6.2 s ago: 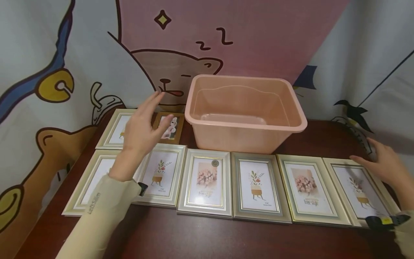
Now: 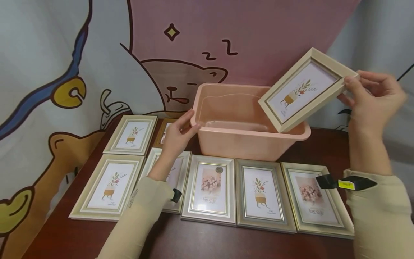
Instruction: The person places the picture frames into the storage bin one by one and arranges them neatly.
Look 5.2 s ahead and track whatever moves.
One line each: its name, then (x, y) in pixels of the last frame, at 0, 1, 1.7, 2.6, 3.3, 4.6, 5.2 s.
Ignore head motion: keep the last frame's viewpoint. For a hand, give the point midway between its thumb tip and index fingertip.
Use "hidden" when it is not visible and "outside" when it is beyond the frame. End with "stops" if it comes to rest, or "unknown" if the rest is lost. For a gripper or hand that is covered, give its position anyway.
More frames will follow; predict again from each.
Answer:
cream picture frame with plant print: (304, 90) (291, 113) (288, 118) (285, 116) stops
right hand: (359, 73) (318, 108) (308, 117) (305, 116) (313, 118) (344, 159) (329, 169)

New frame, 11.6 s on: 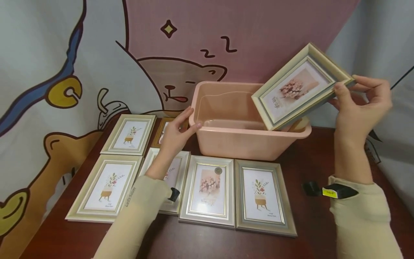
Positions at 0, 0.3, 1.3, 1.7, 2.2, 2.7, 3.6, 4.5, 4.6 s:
gold picture frame with pink bouquet print: (298, 89) (293, 95) (289, 111) (288, 115) (283, 116) (283, 116) (281, 120) stops
right hand: (352, 78) (338, 85) (312, 107) (306, 114) (301, 116) (305, 119) (321, 142) (281, 167) (281, 168)

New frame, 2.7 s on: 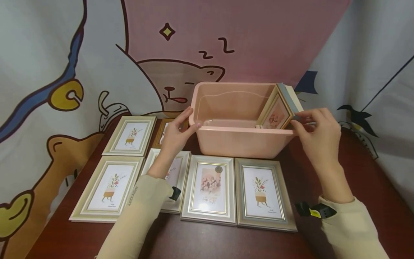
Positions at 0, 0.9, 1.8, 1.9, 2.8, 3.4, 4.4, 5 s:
gray picture frame with plant print: (263, 193) (263, 193) (263, 193) (263, 192) (274, 194) (279, 178) (290, 99) (289, 79)
right hand: (302, 117) (318, 139) (280, 165) (280, 166) (307, 162) (324, 149) (362, 81) (352, 68)

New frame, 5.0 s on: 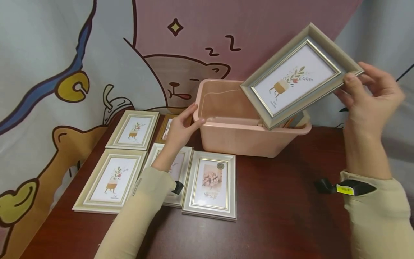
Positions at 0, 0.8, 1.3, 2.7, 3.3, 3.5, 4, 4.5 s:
gray picture frame with plant print: (296, 78) (285, 84) (278, 95) (272, 111) stops
right hand: (358, 69) (332, 73) (317, 82) (290, 113) (300, 120) (297, 127) (279, 142) (249, 158)

